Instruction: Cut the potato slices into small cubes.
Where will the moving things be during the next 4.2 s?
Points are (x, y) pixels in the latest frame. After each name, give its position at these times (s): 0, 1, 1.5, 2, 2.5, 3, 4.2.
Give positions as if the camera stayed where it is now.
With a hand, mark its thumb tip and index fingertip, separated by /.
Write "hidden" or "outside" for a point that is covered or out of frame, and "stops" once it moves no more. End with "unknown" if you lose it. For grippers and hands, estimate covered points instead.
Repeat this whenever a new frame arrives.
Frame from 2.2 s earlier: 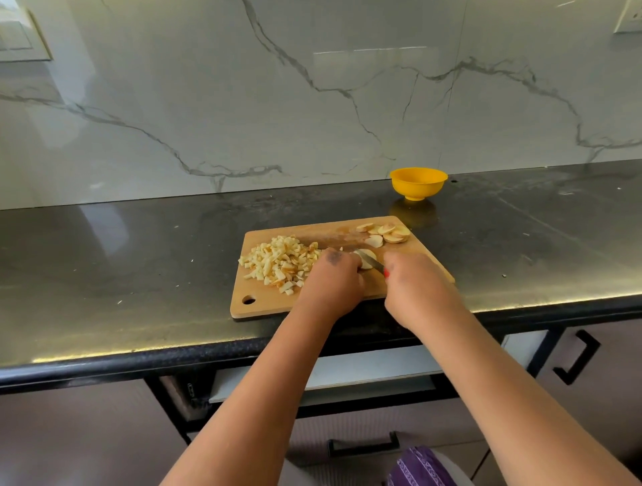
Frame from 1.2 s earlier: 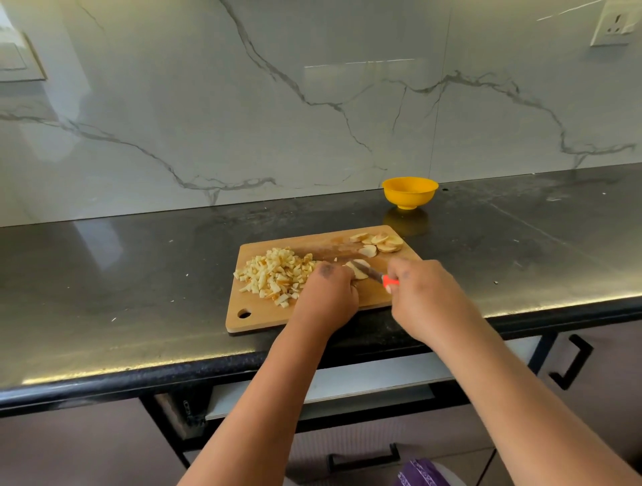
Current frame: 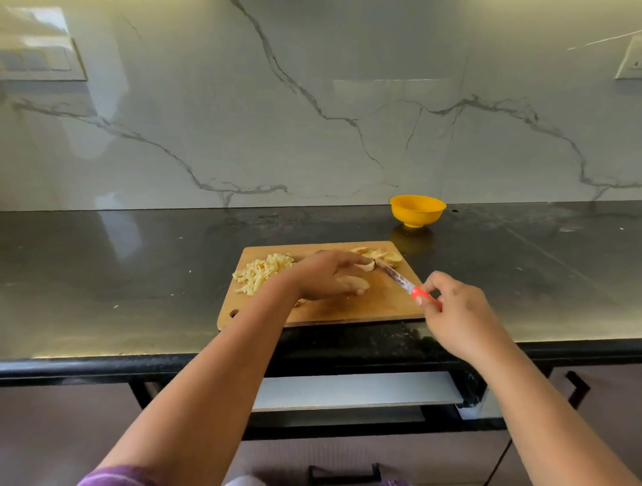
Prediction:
small red-handled knife: (414, 292) (402, 313) (371, 303) (361, 298) (390, 289) (375, 293) (401, 288)
left hand: (365, 286)/(369, 261) (355, 295)/(356, 272) (350, 295)/(347, 274) (350, 295)/(344, 272) (348, 295)/(334, 262) (354, 293)/(343, 272) (350, 297)/(338, 282)
right hand: (418, 293)/(419, 296) (415, 319)/(410, 316) (384, 315)/(376, 310) (374, 306)/(364, 300) (396, 295)/(396, 292) (395, 304)/(388, 283) (409, 291)/(408, 294)

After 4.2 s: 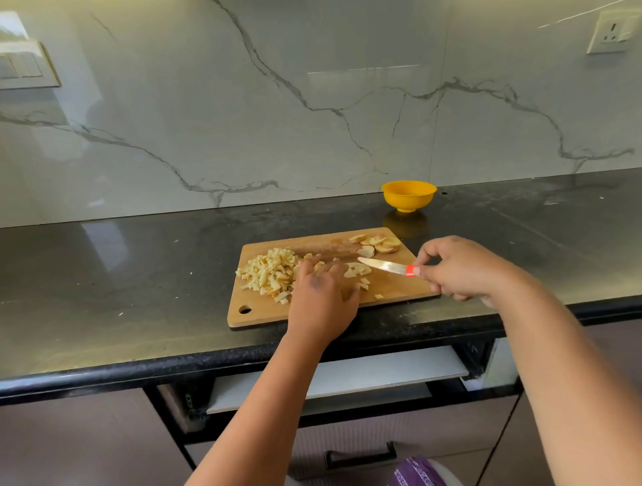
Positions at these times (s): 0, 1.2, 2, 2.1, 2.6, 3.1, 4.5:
small red-handled knife: (406, 270) (404, 243) (401, 245) (402, 245) (405, 244) (393, 259) (388, 279)
pale potato slice: hidden hidden hidden (359, 237) (367, 235) (366, 272) (360, 274)
left hand: (356, 284)/(342, 270) (319, 238)/(317, 237) (313, 248)/(330, 247) (316, 244)/(331, 241) (362, 241)/(367, 230) (364, 278)/(364, 271) (364, 273)/(355, 276)
right hand: (414, 271)/(413, 275) (406, 247)/(406, 251) (402, 251)/(402, 253) (403, 250)/(404, 252) (407, 247)/(408, 252) (399, 266)/(397, 262) (391, 278)/(397, 282)

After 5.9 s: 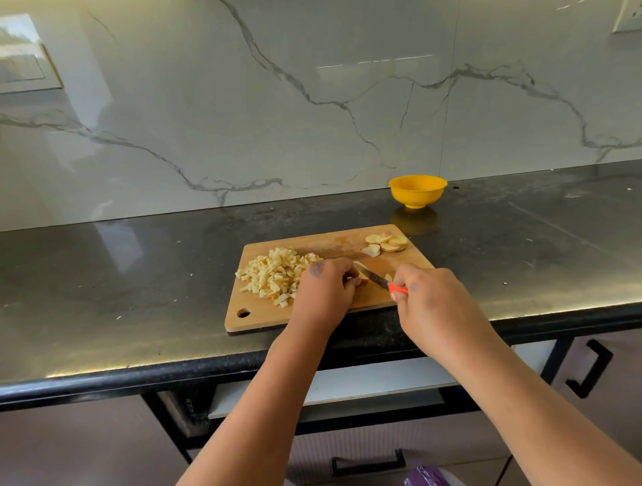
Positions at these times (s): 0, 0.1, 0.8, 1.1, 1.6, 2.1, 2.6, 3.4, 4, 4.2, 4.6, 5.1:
small red-handled knife: (389, 287) (387, 287) (419, 293) (437, 268) (423, 279) (440, 285) (432, 290) (431, 280) (407, 297) (401, 293) (397, 293) (415, 296)
pale potato slice: (361, 274) (358, 274) (360, 274) (359, 275) (363, 276) (368, 273) stops
left hand: (357, 272)/(356, 268) (354, 271)/(356, 270) (350, 271)/(352, 265) (338, 252)/(355, 244) (356, 263)/(365, 260) (396, 284)/(372, 260) (391, 286)/(386, 247) (391, 274)/(379, 258) (371, 276)/(362, 260) (371, 276)/(365, 269) (370, 285)/(370, 268) (369, 287)/(367, 264)
right hand: (392, 287)/(392, 288) (390, 287)/(391, 289) (419, 292)/(426, 296) (438, 267)/(444, 274) (425, 277)/(430, 280) (446, 280)/(452, 284) (433, 282)/(441, 281) (433, 276)/(431, 268) (415, 312)/(416, 317) (410, 311)/(407, 313) (408, 301)/(399, 304) (423, 300)/(430, 308)

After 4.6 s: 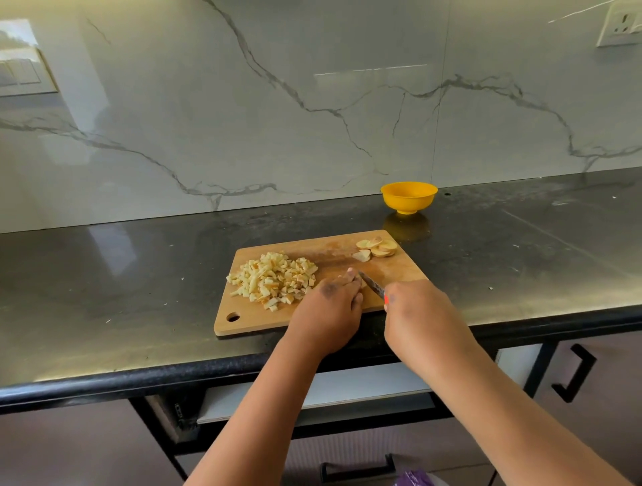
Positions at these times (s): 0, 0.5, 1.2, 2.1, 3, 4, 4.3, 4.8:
small red-handled knife: (384, 298) (401, 300) (376, 300) (374, 307) (372, 293) (389, 280) (387, 284) (378, 288)
left hand: (359, 289)/(360, 273) (358, 292)/(357, 269) (353, 294)/(350, 281) (352, 295)/(347, 297) (346, 278)/(348, 274) (344, 254)/(336, 235) (353, 267)/(342, 238) (348, 265)/(337, 235)
right hand: (395, 306)/(386, 309) (409, 305)/(415, 313) (383, 314)/(377, 307) (390, 325)/(380, 326) (378, 296)/(372, 292) (394, 282)/(392, 277) (390, 288)/(390, 280) (382, 293)/(386, 285)

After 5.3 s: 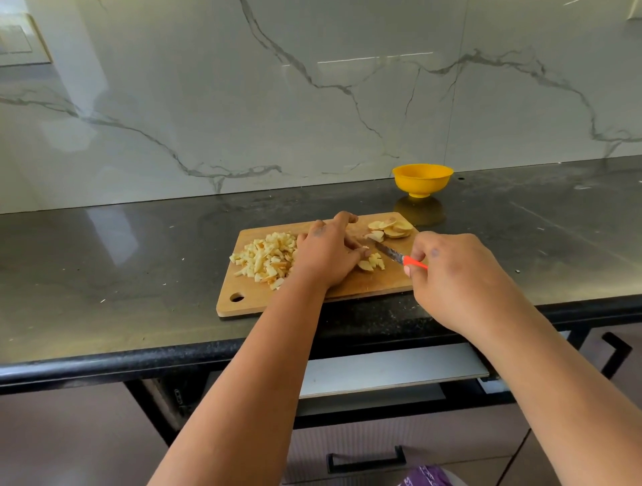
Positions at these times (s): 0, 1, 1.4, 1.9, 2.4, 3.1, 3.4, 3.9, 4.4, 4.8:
small red-handled knife: (403, 260) (394, 263) (392, 265) (388, 269) (415, 249) (404, 275) (391, 285) (428, 249) (428, 273) (408, 261)
left hand: (368, 246)/(355, 217) (359, 245)/(348, 212) (359, 247)/(352, 215) (358, 244)/(353, 219) (357, 233)/(355, 214) (364, 258)/(360, 255) (343, 265)/(362, 258) (337, 251)/(333, 237) (387, 248)/(377, 238) (366, 253)/(368, 240)
right hand: (405, 262)/(411, 257) (399, 260)/(400, 262) (397, 268)/(397, 267) (395, 280)/(390, 275) (420, 246)/(423, 251) (404, 276)/(415, 270) (411, 317)/(395, 301) (430, 246)/(439, 252) (432, 277)/(438, 273) (420, 267)/(419, 267)

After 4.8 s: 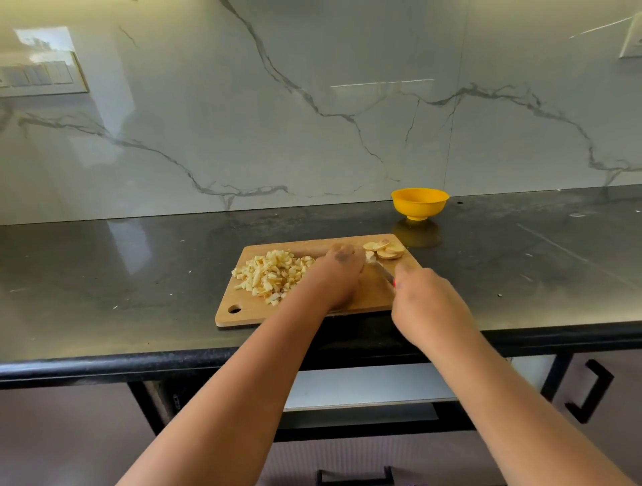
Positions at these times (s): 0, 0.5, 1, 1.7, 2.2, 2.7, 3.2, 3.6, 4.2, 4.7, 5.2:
small red-handled knife: (392, 281) (381, 260) (389, 249) (408, 242) (404, 243) (399, 258) (393, 286) (386, 294) (376, 293) (391, 284) (379, 295)
pale potato slice: hidden hidden hidden (370, 242) (358, 241) (356, 279) stops
left hand: (357, 271)/(360, 259) (310, 254)/(311, 231) (303, 239)/(316, 230) (364, 253)/(379, 241) (361, 240)/(362, 235) (355, 268)/(355, 259) (337, 280)/(357, 272) (340, 280)/(357, 273) (339, 282)/(357, 274) (339, 284)/(353, 276) (339, 284)/(352, 280)
right hand: (404, 287)/(402, 286) (389, 263)/(389, 264) (398, 255)/(396, 251) (417, 245)/(423, 229) (413, 245)/(420, 230) (404, 264)/(406, 256) (397, 283)/(393, 285) (393, 302)/(383, 292) (383, 306)/(371, 290) (396, 284)/(391, 284) (389, 302)/(378, 294)

